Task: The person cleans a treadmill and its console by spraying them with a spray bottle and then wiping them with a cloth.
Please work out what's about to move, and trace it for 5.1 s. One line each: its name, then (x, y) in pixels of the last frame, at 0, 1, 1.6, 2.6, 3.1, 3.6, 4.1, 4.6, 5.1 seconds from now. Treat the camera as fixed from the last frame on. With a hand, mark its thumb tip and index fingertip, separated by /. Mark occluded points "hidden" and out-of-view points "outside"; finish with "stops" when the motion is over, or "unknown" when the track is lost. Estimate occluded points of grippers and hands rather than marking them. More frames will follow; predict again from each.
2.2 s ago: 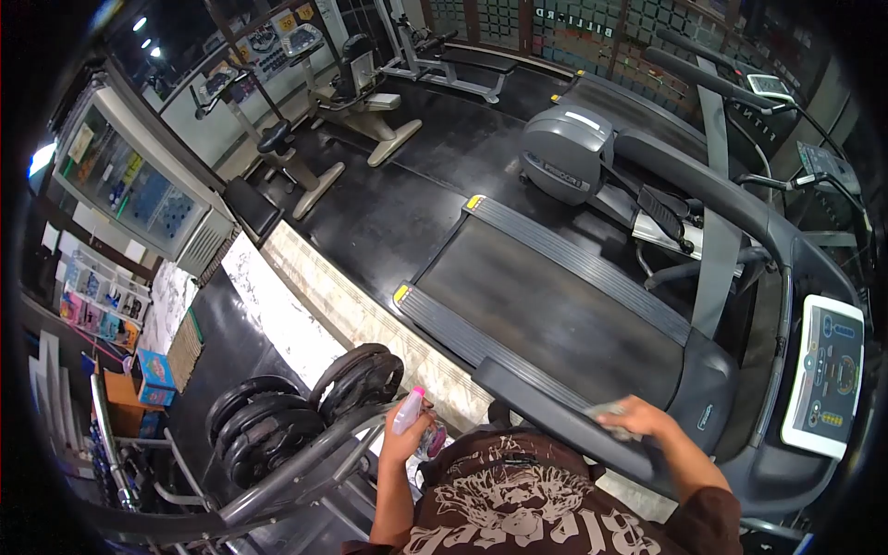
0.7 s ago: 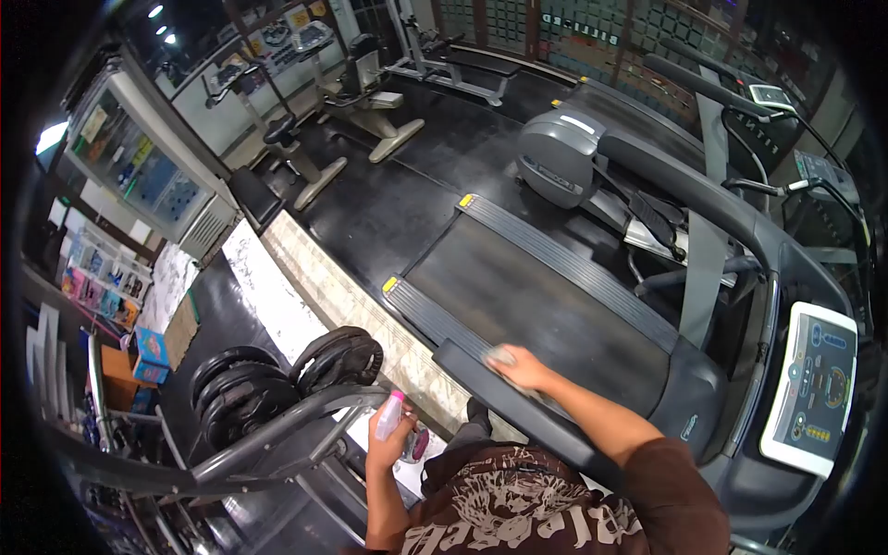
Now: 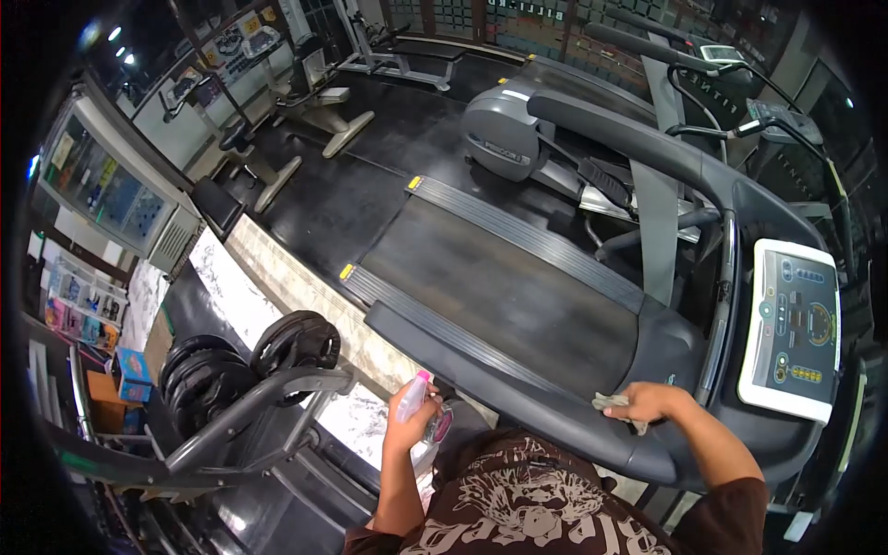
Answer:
clear spray bottle with pink nozzle: (422, 407) (447, 449) (370, 432) (326, 415) (336, 433) (328, 415) (338, 431) (341, 412) (388, 419)
grey-beige cleaning cloth: (617, 408) (586, 399) (547, 383) (542, 387) (388, 300) (560, 388) (384, 298) (547, 389) (478, 352)
left hand: (434, 403)/(433, 393) (461, 442)/(457, 434) (383, 423)/(379, 416) (334, 405)/(332, 399) (344, 424)/(341, 417) (337, 405)/(334, 399) (348, 423)/(344, 415) (352, 405)/(350, 399) (404, 415)/(404, 409)
right hand: (598, 411)/(615, 416) (577, 410)/(588, 408) (524, 379)/(535, 386) (517, 379)/(533, 390) (377, 305)/(390, 307) (534, 383)/(548, 391) (377, 302)/(390, 305) (529, 382)/(538, 388) (468, 357)/(479, 360)

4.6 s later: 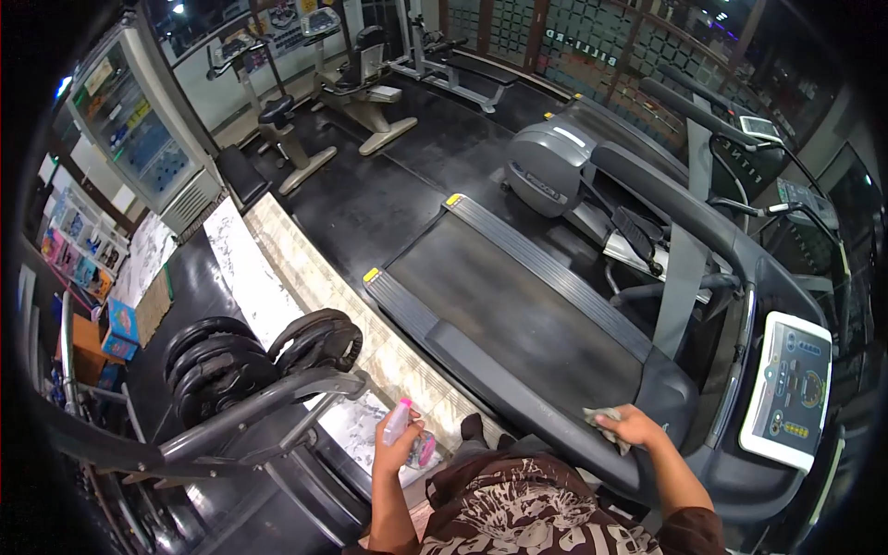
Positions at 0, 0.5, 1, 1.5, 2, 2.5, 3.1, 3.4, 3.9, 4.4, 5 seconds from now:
clear spray bottle with pink nozzle: (407, 432) (465, 443) (559, 490) (614, 524) (647, 519) (630, 522) (625, 525) (609, 526) (580, 521) (590, 517) (571, 529)
grey-beige cleaning cloth: (606, 423) (553, 385) (681, 456) (649, 445) (727, 496) (684, 471) (709, 481) (666, 460) (705, 493) (671, 475) (649, 457)
left hand: (420, 426)/(417, 419) (481, 440)/(482, 434) (576, 491)/(573, 485) (627, 527)/(624, 521) (659, 521)/(656, 517) (641, 525)/(638, 522) (638, 527)/(632, 525) (623, 525)/(620, 521) (595, 518)/(592, 514) (605, 517)/(603, 511) (588, 525)/(586, 520)
right hand: (595, 416)/(595, 422) (547, 390)/(548, 392) (677, 465)/(678, 462) (648, 453)/(645, 449) (721, 503)/(720, 492) (667, 482)/(667, 471) (706, 494)/(704, 482) (651, 470)/(650, 452) (699, 511)/(703, 499) (657, 496)/(665, 482) (618, 471)/(623, 460)

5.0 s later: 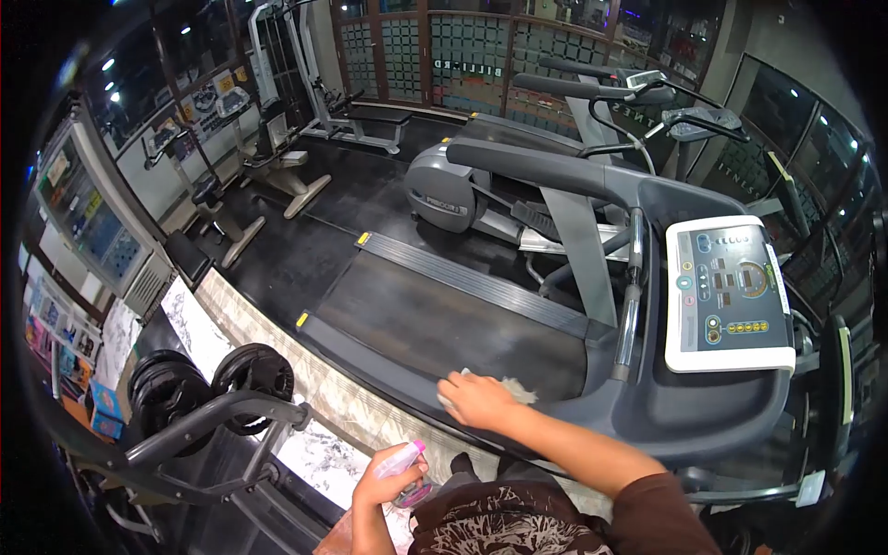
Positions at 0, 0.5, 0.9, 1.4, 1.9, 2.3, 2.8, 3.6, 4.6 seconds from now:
clear spray bottle with pink nozzle: (404, 472) (430, 486) (473, 495) (503, 505) (515, 521) (494, 533) (442, 548) outside outside
grey-beige cleaning cloth: (493, 391) (626, 443) (544, 398) (650, 437) (583, 403) (620, 440) (496, 403) (447, 409) (445, 425)
left hand: (424, 469)/(423, 464) (449, 480)/(446, 476) (491, 486)/(487, 484) (519, 496)/(515, 492) (528, 509)/(524, 506) (507, 520)/(502, 517) (455, 538)/(451, 535) outside outside
right hand: (455, 410)/(454, 395) (622, 469)/(620, 460) (497, 425)/(491, 416) (650, 464)/(642, 454) (530, 438)/(527, 430) (621, 466)/(614, 457) (460, 433)/(457, 427) (422, 449)/(424, 443) (467, 437)/(441, 425)

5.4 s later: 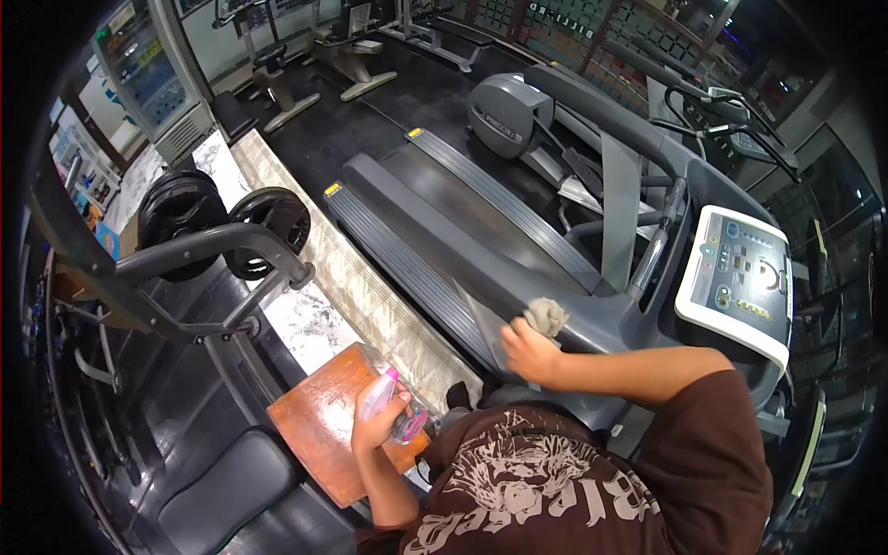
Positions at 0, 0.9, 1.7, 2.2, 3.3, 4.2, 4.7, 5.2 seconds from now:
clear spray bottle with pink nozzle: (391, 405) (475, 395) (537, 374) (643, 404) (670, 385) (668, 413) (668, 379) (602, 356)
grey-beige cleaning cloth: (541, 321) (672, 369) (637, 337) (755, 393) (720, 395) (771, 410) (751, 433) (692, 398)
left hand: (407, 395)/(403, 391) (496, 398)/(493, 389) (558, 385)/(554, 376) (655, 416)/(650, 407) (673, 391)/(669, 380) (672, 414)/(668, 404) (670, 383)/(669, 375) (606, 360)/(607, 351)
right hand: (522, 360)/(523, 351) (666, 369)/(656, 351) (608, 339)/(604, 325) (746, 398)/(759, 387) (715, 413)/(717, 400) (768, 408)/(774, 403) (751, 433)/(759, 433) (684, 412)/(689, 407)

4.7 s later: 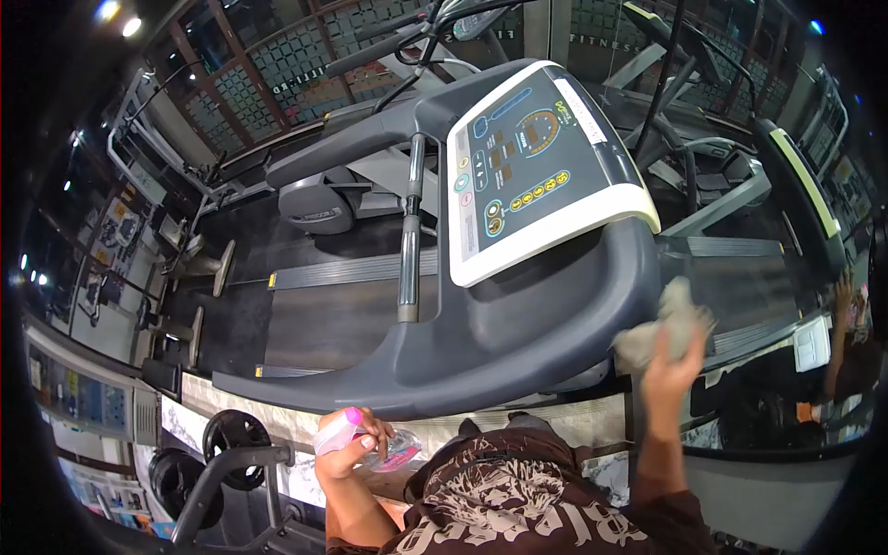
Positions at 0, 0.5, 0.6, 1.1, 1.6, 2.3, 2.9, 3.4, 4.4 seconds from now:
clear spray bottle with pink nozzle: (366, 440) (315, 451) (312, 457) (303, 474) (297, 468) (291, 474) (282, 477) (287, 475) (300, 469)
grey-beige cleaning cloth: (663, 327) (492, 391) (477, 396) (392, 424) (485, 347) (458, 300) (470, 318) (461, 327) (468, 342)
left hand: (371, 443)/(372, 432) (320, 451)/(321, 442) (316, 456)/(317, 448) (305, 474)/(307, 465) (300, 469)/(303, 460) (294, 474)/(293, 465) (284, 475)/(285, 468) (291, 472)/(293, 468) (305, 468)/(305, 461)
right hand: (659, 331)/(681, 311) (494, 412)/(491, 406) (477, 417)/(474, 412) (398, 446)/(386, 432) (451, 341)/(465, 319) (473, 310)/(469, 299) (479, 326)/(479, 313) (462, 338)/(458, 306) (468, 354)/(480, 344)

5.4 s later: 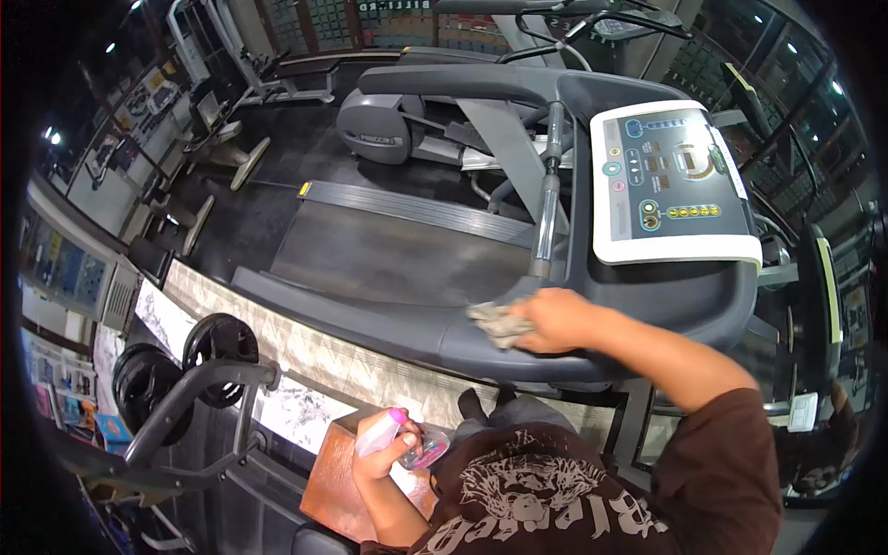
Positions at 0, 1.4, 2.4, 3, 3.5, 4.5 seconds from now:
clear spray bottle with pink nozzle: (402, 440) (411, 461) (422, 507) (422, 511) (431, 499) (445, 492)
grey-beige cleaning cloth: (499, 323) (451, 406) (365, 365) (478, 362) (514, 388) hidden
left hand: (412, 440)/(410, 429) (422, 450)/(419, 451) (422, 493)/(422, 493) (423, 497)/(422, 497) (434, 487)/(432, 485) (449, 479)/(446, 478)
right hand: (519, 345)/(512, 325) (462, 415)/(459, 396) (387, 377)/(379, 364) (481, 358)/(480, 347) (496, 373)/(498, 357) (476, 355)/(474, 346)

